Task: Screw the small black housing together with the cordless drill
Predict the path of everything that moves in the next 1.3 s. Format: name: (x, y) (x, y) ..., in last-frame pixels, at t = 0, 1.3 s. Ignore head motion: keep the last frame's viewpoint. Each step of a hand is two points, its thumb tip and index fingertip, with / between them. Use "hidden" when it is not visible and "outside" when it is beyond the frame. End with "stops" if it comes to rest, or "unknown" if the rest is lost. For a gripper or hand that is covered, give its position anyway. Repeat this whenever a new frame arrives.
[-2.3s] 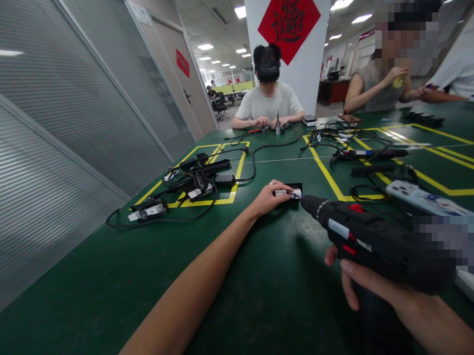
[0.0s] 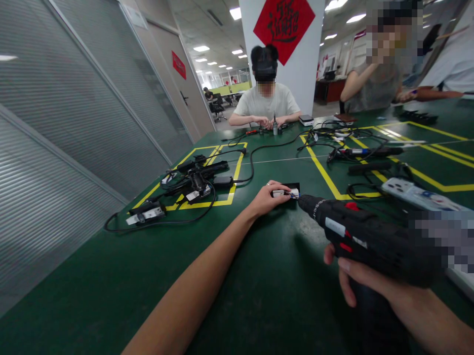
right hand: (334, 256)/(329, 236) (321, 262)/(325, 258)

